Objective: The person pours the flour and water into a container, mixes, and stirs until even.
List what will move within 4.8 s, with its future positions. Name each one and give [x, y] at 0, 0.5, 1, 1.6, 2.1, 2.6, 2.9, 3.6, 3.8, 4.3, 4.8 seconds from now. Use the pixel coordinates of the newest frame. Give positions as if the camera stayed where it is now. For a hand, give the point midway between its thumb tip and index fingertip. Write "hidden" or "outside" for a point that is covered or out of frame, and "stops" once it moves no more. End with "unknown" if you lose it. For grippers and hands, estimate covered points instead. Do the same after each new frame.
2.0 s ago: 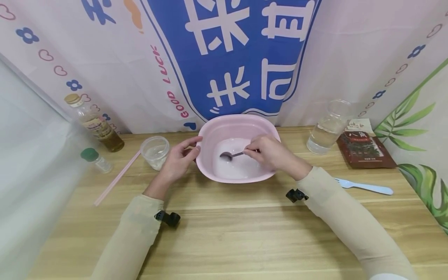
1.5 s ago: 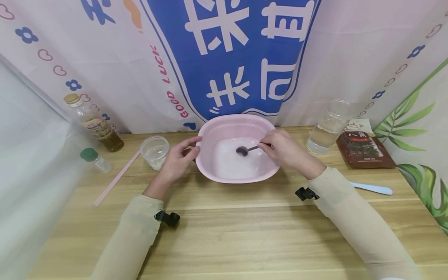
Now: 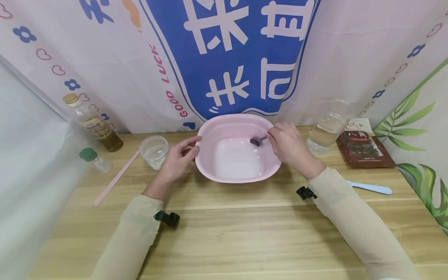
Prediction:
small dark brown spoon: [261, 139] [263, 143] [255, 139] [248, 147] [248, 144] [250, 148] [250, 145] [249, 147] [249, 152] [252, 153] [251, 147]
right hand: [261, 136] [265, 136] [254, 141] [251, 144] [251, 140] [254, 143] [255, 141] [254, 142] [255, 145] [257, 146] [256, 141]

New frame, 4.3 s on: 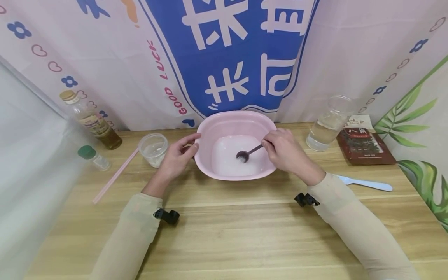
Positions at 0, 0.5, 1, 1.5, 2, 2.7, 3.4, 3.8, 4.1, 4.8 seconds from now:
small dark brown spoon: [251, 151] [251, 144] [246, 146] [235, 157] [242, 151] [246, 143] [239, 139] [235, 146] [242, 138] [234, 148]
right hand: [256, 144] [256, 138] [251, 140] [239, 150] [246, 144] [249, 138] [242, 136] [239, 140] [245, 135] [236, 143]

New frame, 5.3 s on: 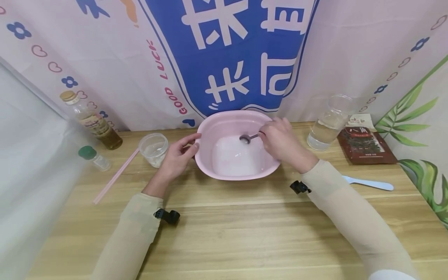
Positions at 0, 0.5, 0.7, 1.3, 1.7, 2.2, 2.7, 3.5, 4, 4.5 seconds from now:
small dark brown spoon: [252, 137] [240, 156] [247, 141] [240, 155] [254, 138] [241, 150] [255, 145] [257, 144] [243, 143] [256, 147]
right hand: [253, 136] [244, 148] [249, 140] [245, 147] [257, 134] [249, 141] [261, 138] [262, 135] [249, 135] [260, 139]

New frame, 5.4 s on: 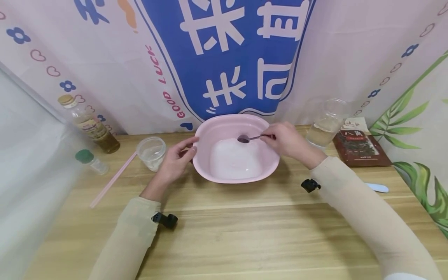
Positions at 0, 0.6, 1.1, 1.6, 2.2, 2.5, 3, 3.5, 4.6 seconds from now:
small dark brown spoon: [253, 138] [244, 158] [244, 153] [250, 141] [231, 153] [239, 157] [239, 150] [254, 151] [254, 158]
right hand: [254, 139] [247, 159] [248, 153] [250, 144] [235, 154] [242, 154] [243, 150] [257, 148] [257, 150]

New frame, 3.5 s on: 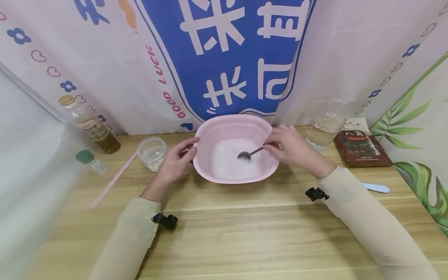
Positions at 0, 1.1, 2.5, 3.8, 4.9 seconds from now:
small dark brown spoon: [254, 152] [255, 158] [241, 145] [254, 154] [250, 161]
right hand: [257, 148] [258, 151] [242, 142] [257, 147] [255, 153]

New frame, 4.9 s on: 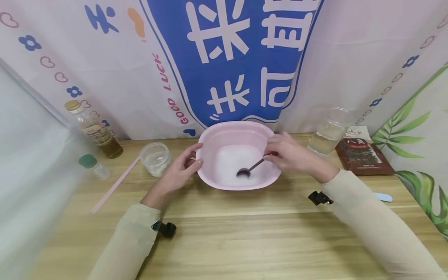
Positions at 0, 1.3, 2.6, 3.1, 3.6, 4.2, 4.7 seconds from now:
small dark brown spoon: [253, 166] [253, 150] [245, 152] [260, 152] [238, 167] [249, 150] [239, 169]
right hand: [258, 159] [256, 148] [248, 151] [262, 149] [247, 163] [253, 150] [246, 164]

